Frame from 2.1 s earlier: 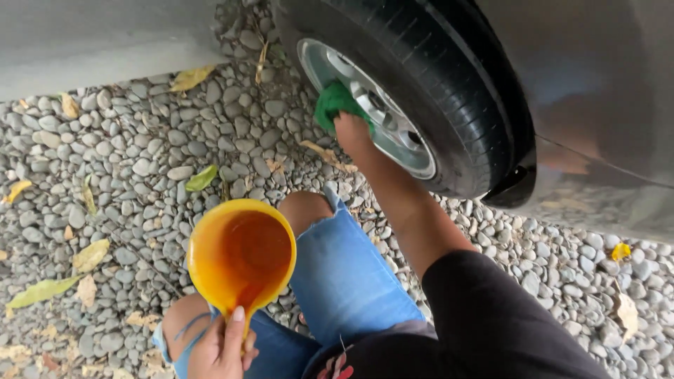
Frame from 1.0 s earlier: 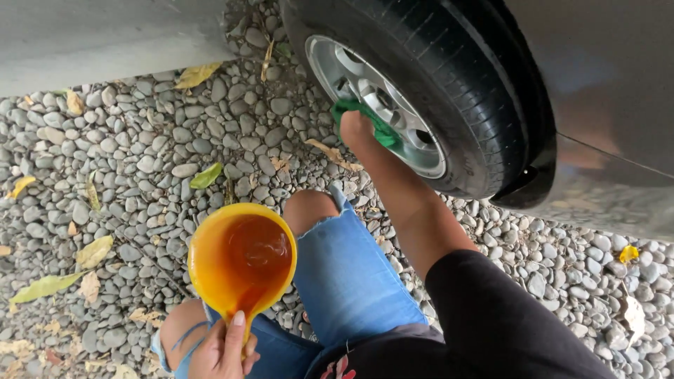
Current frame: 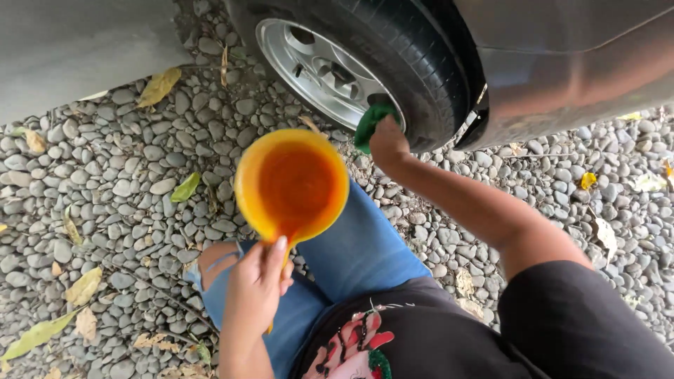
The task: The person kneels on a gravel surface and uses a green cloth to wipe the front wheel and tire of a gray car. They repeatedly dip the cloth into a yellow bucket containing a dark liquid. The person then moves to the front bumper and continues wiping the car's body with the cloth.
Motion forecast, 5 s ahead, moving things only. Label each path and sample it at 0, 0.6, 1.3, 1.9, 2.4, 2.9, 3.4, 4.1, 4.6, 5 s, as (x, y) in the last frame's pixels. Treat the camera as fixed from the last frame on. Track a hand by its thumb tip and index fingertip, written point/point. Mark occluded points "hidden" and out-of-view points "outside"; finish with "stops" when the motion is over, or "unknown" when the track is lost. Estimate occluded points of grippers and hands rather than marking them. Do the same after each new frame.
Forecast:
yellow plastic dipper: (292, 186) (323, 184) (298, 192) (292, 189) (280, 187) (265, 189) (296, 163) (288, 163) (243, 192) (175, 243)
green cloth: (372, 125) (376, 105) (369, 50) (299, 20) (380, 77) (348, 89) (288, 170) (292, 184) (268, 212) (251, 227)
left hand: (284, 242)/(290, 269) (303, 235)/(308, 260) (286, 241)/(287, 271) (282, 236)/(289, 262) (276, 235)/(281, 271) (263, 236)/(270, 269) (287, 213)/(286, 246) (280, 211)/(285, 244) (245, 240)/(262, 269) (188, 307)/(216, 315)
right hand: (383, 146)/(390, 142) (372, 135)/(377, 137) (371, 86)/(353, 49) (314, 45)/(304, 16) (395, 83)/(416, 84) (384, 87)/(354, 77) (295, 203)/(264, 171) (273, 188)/(291, 179) (239, 229)/(242, 211) (223, 234)/(226, 223)

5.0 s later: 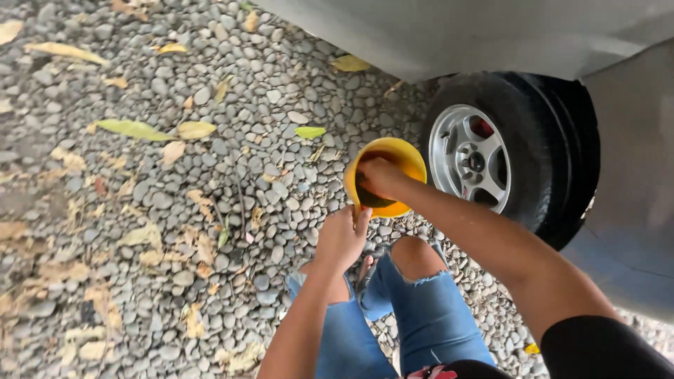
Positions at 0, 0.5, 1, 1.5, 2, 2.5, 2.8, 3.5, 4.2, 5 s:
yellow plastic dipper: (385, 177) (404, 286) outside outside outside outside outside outside outside outside
green cloth: (372, 194) (379, 279) (457, 357) outside outside outside outside outside outside outside
left hand: (369, 210)/(359, 224) (381, 329)/(377, 343) outside outside outside outside outside outside outside outside
right hand: (356, 184)/(358, 178) (360, 296)/(358, 265) (421, 357)/(421, 326) outside outside outside outside outside outside/(647, 377) outside/(654, 374)

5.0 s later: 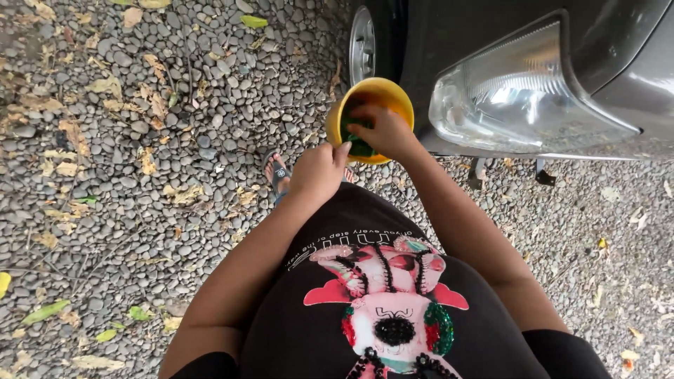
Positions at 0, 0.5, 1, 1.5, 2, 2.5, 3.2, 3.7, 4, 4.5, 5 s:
yellow plastic dipper: (371, 120) (385, 123) (402, 133) (412, 130) (415, 134) (413, 139) (418, 142) (417, 140) (418, 136) (419, 142) (406, 140)
green cloth: (358, 137) (369, 143) (385, 137) (392, 144) (396, 152) (392, 144) (400, 144) (400, 138) (409, 147) (404, 158) (392, 149)
left hand: (354, 145)/(338, 164) (360, 150)/(347, 171) (387, 159)/(369, 178) (393, 162)/(378, 181) (394, 160)/(387, 185) (393, 162)/(384, 182) (398, 164)/(392, 189) (395, 161)/(390, 186) (398, 160)/(394, 186) (393, 163)/(393, 190) (383, 162)/(380, 185)
right hand: (346, 126)/(352, 120) (340, 135)/(343, 126) (374, 108)/(380, 115) (379, 132)/(378, 120) (375, 153)/(374, 144) (368, 146)/(377, 135) (386, 162)/(383, 134) (390, 137)/(389, 132) (397, 127)/(390, 131) (388, 171)/(384, 150) (372, 151)/(375, 141)

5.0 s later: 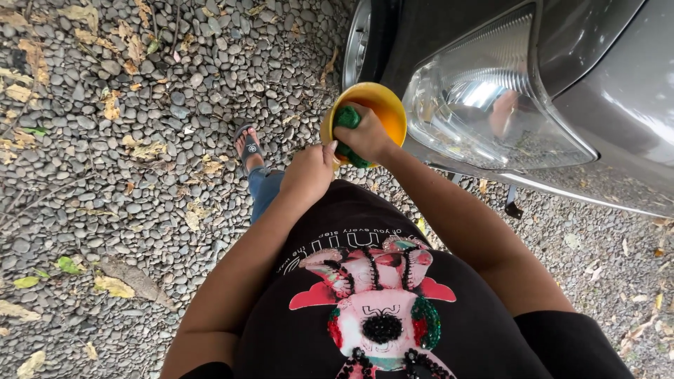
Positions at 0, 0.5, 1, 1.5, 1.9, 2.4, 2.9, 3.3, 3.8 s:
yellow plastic dipper: (363, 124) (355, 108) (336, 105) (313, 77) (309, 73) (299, 74) (307, 41) (312, 40) (299, 26)
green cloth: (350, 133) (338, 115) (310, 122) (311, 87) (298, 70) (289, 69) (308, 56) (312, 52) outside
left hand: (334, 142)/(329, 168) (323, 128)/(320, 157) (296, 128)/(300, 157) (282, 93)/(276, 119) (272, 83)/(265, 114) (259, 80)/(255, 109) (268, 61)/(272, 98) (278, 68)/(284, 102) (270, 56)/(277, 88)
right hand: (328, 131)/(333, 121) (335, 72)/(326, 92) (301, 158)/(294, 102) (292, 88)/(300, 69) (281, 64)/(288, 51) (280, 43)/(294, 54) (299, 66)/(313, 18) (320, 47)/(310, 2) (458, 16)/outside

